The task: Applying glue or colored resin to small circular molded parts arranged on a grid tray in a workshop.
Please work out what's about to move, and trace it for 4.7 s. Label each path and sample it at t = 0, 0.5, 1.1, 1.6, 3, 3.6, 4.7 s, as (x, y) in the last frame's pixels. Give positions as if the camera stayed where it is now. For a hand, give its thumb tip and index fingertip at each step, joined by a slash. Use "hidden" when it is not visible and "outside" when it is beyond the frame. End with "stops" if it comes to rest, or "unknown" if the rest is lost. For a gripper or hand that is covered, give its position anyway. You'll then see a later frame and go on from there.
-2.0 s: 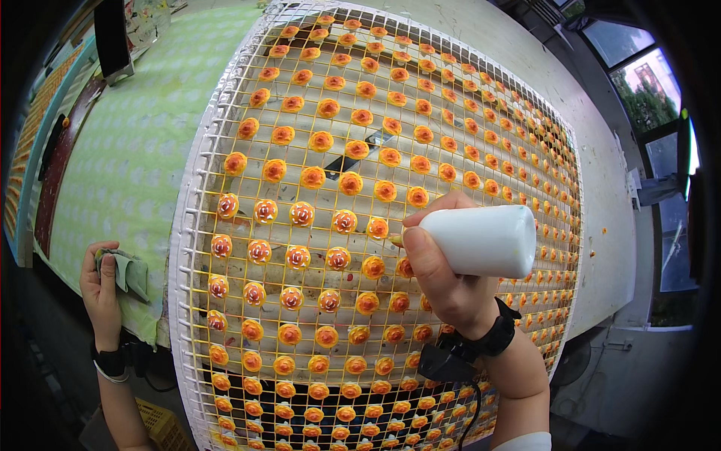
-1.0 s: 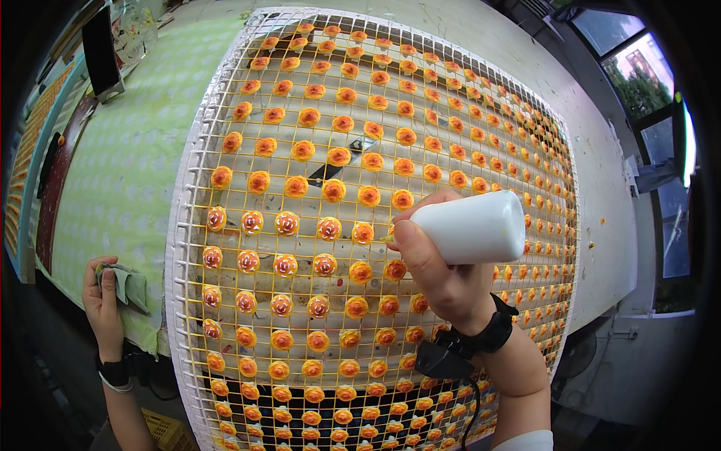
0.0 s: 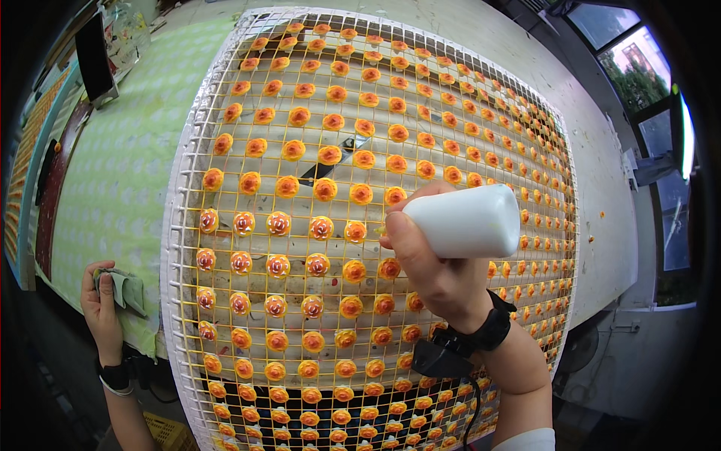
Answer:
right hand: (385, 232)/(408, 212) (385, 228)/(406, 209) (384, 229)/(407, 208) (386, 228)/(404, 210) (387, 229)/(405, 213) (388, 228)/(402, 225) (391, 226)/(406, 221)

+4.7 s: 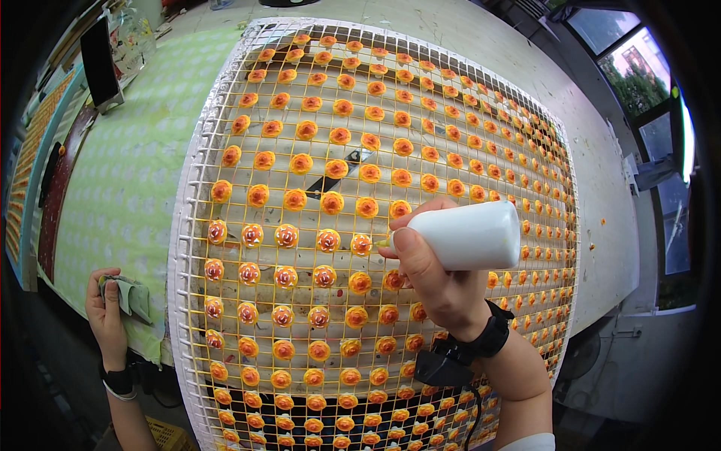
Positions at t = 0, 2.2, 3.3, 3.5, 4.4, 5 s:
white squeeze bottle: (462, 236) (464, 238) (459, 240) (465, 238) (501, 225) (465, 288)
right hand: (397, 240)/(412, 235) (397, 243)/(411, 231) (393, 249)/(409, 236) (398, 246)/(415, 237) (446, 222)/(441, 221) (401, 292)/(411, 267)

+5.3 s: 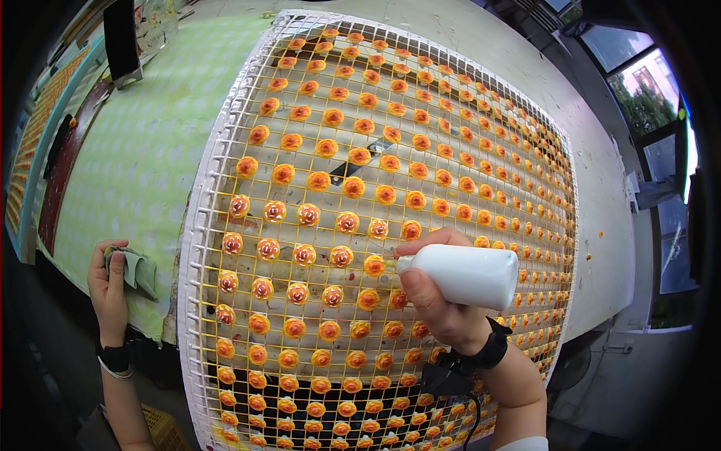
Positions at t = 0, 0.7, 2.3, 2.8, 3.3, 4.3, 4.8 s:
right hand: (400, 280)/(411, 254) (397, 282)/(411, 253) (400, 288)/(414, 267) (407, 285)/(421, 269) stops

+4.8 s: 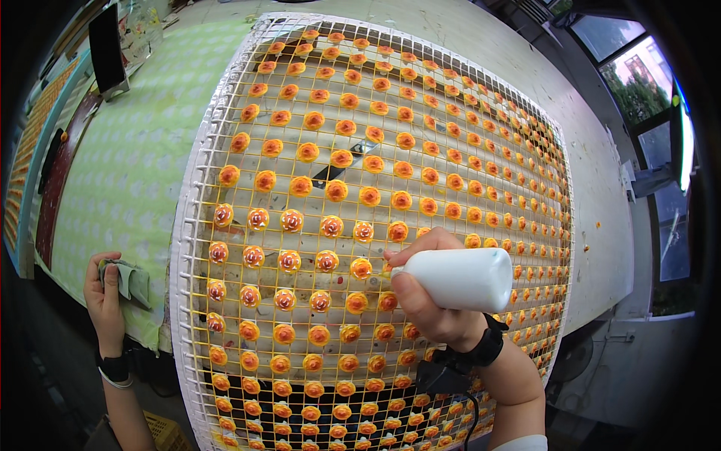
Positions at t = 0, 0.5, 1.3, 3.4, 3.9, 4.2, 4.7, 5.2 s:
right hand: (393, 284)/(406, 271) (390, 288)/(402, 270) (394, 287)/(402, 260) (385, 296)/(399, 268) (399, 284)/(407, 262) stops

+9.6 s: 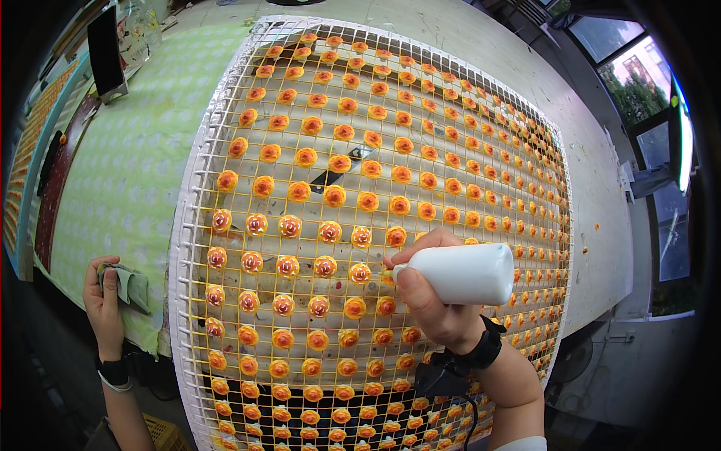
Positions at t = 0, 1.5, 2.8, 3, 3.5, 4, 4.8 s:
white squeeze bottle: (458, 273) (593, 342) (491, 256) (483, 255) stops
folded green cloth: (128, 286) (112, 248) (115, 255) stops
left hand: (116, 268)/(121, 263) (103, 242)/(103, 240) (104, 247)/(107, 240) stops
right hand: (399, 277)/(410, 268) (588, 341)/(562, 328) (442, 251)/(445, 235) (435, 256)/(439, 230) (428, 260)/(438, 227) (422, 260)/(430, 237) (426, 260)/(432, 246)

